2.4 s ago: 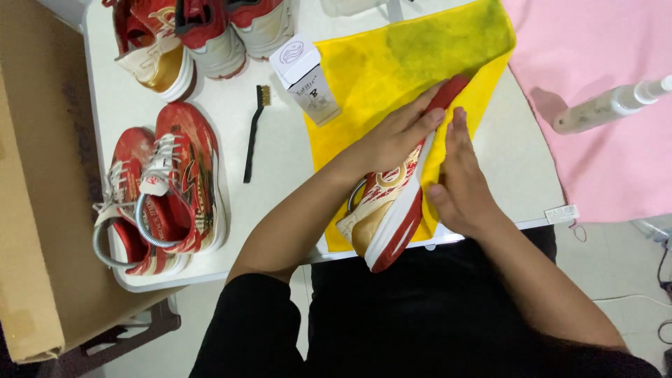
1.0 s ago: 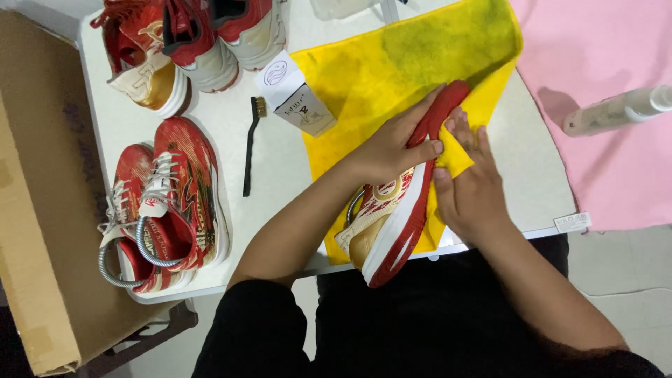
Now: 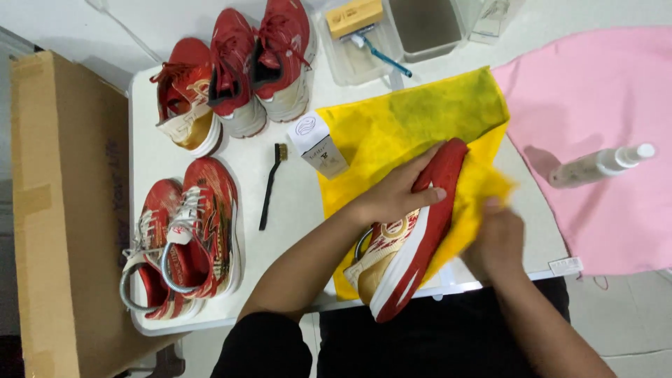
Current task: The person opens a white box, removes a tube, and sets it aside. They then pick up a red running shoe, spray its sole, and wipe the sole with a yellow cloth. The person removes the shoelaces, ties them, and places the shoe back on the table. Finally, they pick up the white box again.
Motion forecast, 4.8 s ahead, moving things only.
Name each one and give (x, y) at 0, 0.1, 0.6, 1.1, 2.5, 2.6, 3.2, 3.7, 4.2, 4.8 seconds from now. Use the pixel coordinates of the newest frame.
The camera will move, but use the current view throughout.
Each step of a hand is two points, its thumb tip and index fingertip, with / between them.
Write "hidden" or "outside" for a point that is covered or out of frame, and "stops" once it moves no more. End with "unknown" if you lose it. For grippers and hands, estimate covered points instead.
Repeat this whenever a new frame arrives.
red and gold running shoe: (405, 235) (408, 235) (407, 233) (409, 233) (406, 234) (407, 233) (407, 232) (408, 231) (406, 231) (413, 222)
left hand: (446, 194)/(445, 143) (443, 178)/(445, 141) (430, 164)/(442, 141) (441, 173)/(446, 141) (450, 202)/(445, 144) (450, 201)/(443, 143) (448, 197)/(442, 142) (448, 198)/(443, 140) (449, 199)/(444, 142) (436, 179)/(432, 129)
right hand: (497, 201)/(488, 195) (509, 215)/(495, 202) (461, 220)/(469, 217) (491, 192)/(496, 164) (461, 188)/(467, 157) (463, 193)/(466, 173) (454, 188)/(457, 165) (483, 190)/(487, 192) (480, 191)/(478, 188) (492, 202)/(495, 201)

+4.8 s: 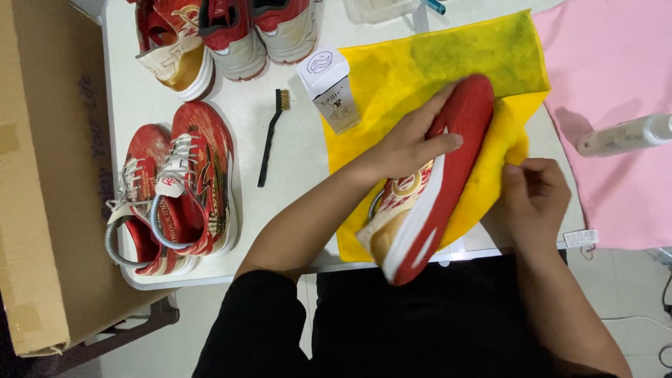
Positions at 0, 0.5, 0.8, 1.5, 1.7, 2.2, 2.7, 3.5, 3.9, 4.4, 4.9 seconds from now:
red and gold running shoe: (428, 184) (431, 171) stops
yellow cloth: (425, 110) (430, 117) (436, 119) (431, 120) (426, 121) (422, 124) (422, 125) (418, 128) (414, 126) (420, 129) (441, 140)
left hand: (462, 136)/(461, 78) (469, 124)/(448, 66) (467, 122)/(448, 67) stops
right hand: (514, 166)/(517, 165) (472, 174)/(474, 178) (477, 188)/(480, 189) (464, 183)/(466, 175) (455, 179)/(455, 167) (493, 167)/(493, 165) (496, 163)/(494, 163) (476, 208)/(479, 207) (480, 186)/(481, 183) (524, 207)/(532, 206) (572, 218)/(584, 219)

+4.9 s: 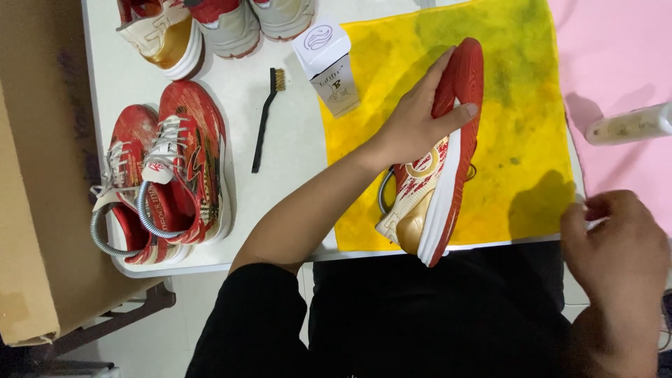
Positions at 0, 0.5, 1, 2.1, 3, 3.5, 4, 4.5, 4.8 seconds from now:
red and gold running shoe: (435, 158) (454, 143) (470, 143) (464, 146) (469, 146) (471, 147) (478, 149) (469, 140) (465, 142)
yellow cloth: (446, 126) (446, 126) (453, 127) (444, 119) (438, 122) (439, 124) (432, 123) stops
red shoelace: hidden (397, 239) (409, 229) (407, 236) stops
left hand: (473, 105)/(453, 48) (471, 97)/(449, 24) (479, 127)/(461, 54) (459, 109)/(453, 55) (483, 162)/(469, 52) (485, 161)/(473, 57) (484, 163)/(481, 62) (480, 144)/(469, 55) (480, 145)/(469, 55)
right hand: (578, 210)/(590, 211) (562, 222)/(577, 224) (560, 217)/(568, 221) (498, 187)/(501, 167) (522, 169)/(524, 173) (520, 167)/(523, 167) (511, 172)/(509, 172) (497, 187)/(497, 185) (499, 203)/(498, 201)

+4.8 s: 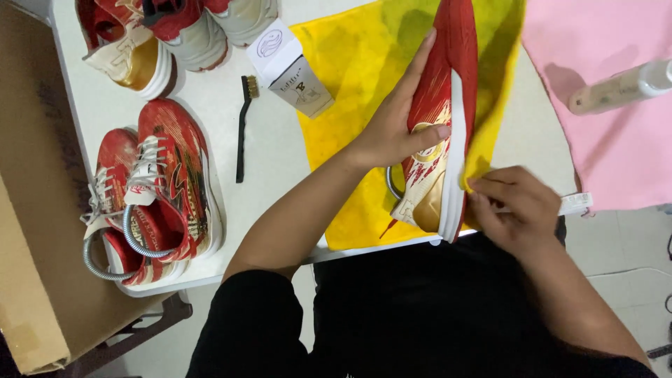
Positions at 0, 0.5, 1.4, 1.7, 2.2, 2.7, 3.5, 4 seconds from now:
red and gold running shoe: (438, 124) (436, 123) (430, 123) (432, 125) (433, 122) (444, 114) (483, 104) (474, 111)
yellow cloth: (404, 110) (401, 109) (402, 114) (398, 114) (427, 112) stops
red shoelace: (388, 227) (389, 225) (390, 226) (390, 225) (390, 226) (396, 224) (423, 187) (418, 187)
left hand: (452, 126)/(431, 33) (445, 118)/(425, 29) (423, 98)/(410, 25) (431, 104)/(419, 27) (431, 100)/(418, 27) (447, 110)/(425, 31) (437, 91)/(438, 45) (442, 106)/(441, 107)
right hand: (482, 182)/(481, 180) (479, 187)/(479, 186) (472, 173)/(473, 165) (465, 194)/(460, 188) (602, 185)/(613, 189) (449, 225)/(485, 157) (530, 182)/(498, 159) (516, 182)/(518, 142)

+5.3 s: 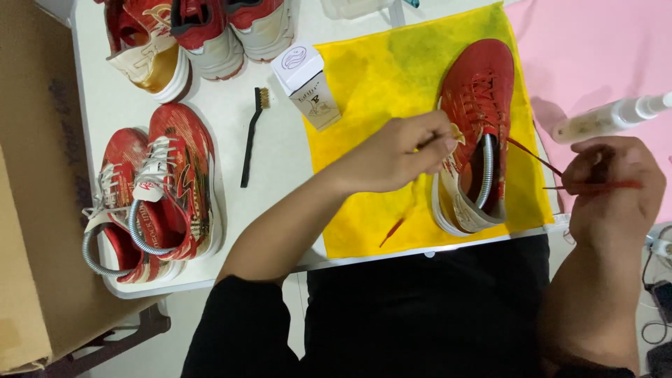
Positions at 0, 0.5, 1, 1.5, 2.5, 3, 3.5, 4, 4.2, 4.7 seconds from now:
red and gold running shoe: (475, 136) (475, 136) (475, 136) (450, 139) (436, 150) stops
red shoelace: (514, 145) (505, 139) (463, 128) (391, 141) (446, 147) (467, 140) (445, 150) (438, 138) (439, 140) (456, 124)
left hand: (451, 144)/(440, 153) (397, 146)/(392, 155) (326, 108)/(344, 86) (338, 126)/(336, 79) (475, 200)/(474, 185) (444, 134)/(484, 129) (452, 174)/(487, 178) (451, 160)/(484, 151) (451, 167)/(479, 170) (433, 143)/(427, 145)
right hand: (610, 151)/(588, 149) outside (664, 152)/(589, 135) (473, 163)/(482, 135) (453, 159)/(450, 139) (496, 161)/(495, 146) (506, 123)/(493, 125) (490, 166)/(491, 139) (465, 182)/(466, 154) (538, 115)/(533, 106)

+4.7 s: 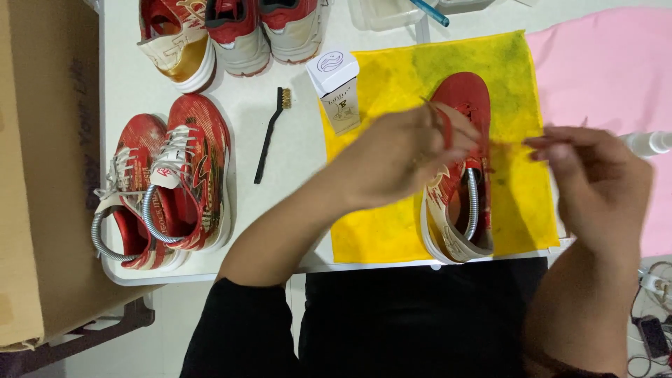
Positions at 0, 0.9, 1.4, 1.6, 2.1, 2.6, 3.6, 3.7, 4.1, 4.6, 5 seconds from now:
red shoelace: (478, 142) (468, 157) (463, 160) (484, 162) (497, 146) (490, 163) (489, 144) (498, 141) (496, 147) stops
left hand: (459, 158)/(452, 159) (446, 158)/(432, 161) (405, 169)/(399, 178) (458, 171)/(448, 176) (483, 144)/(495, 139) (478, 153)/(485, 150) (476, 149)/(491, 143) (484, 162)/(497, 146) (486, 149)/(491, 148) stops
right hand: (555, 141)/(551, 132) (492, 168)/(497, 172) (521, 164)/(519, 167) (528, 164)/(525, 174) (510, 158)/(509, 144) (505, 151)/(502, 151) (483, 153)/(497, 148) (486, 150)/(513, 140) (360, 277)/(352, 261) (287, 290)/(273, 289) (332, 235)/(321, 205)

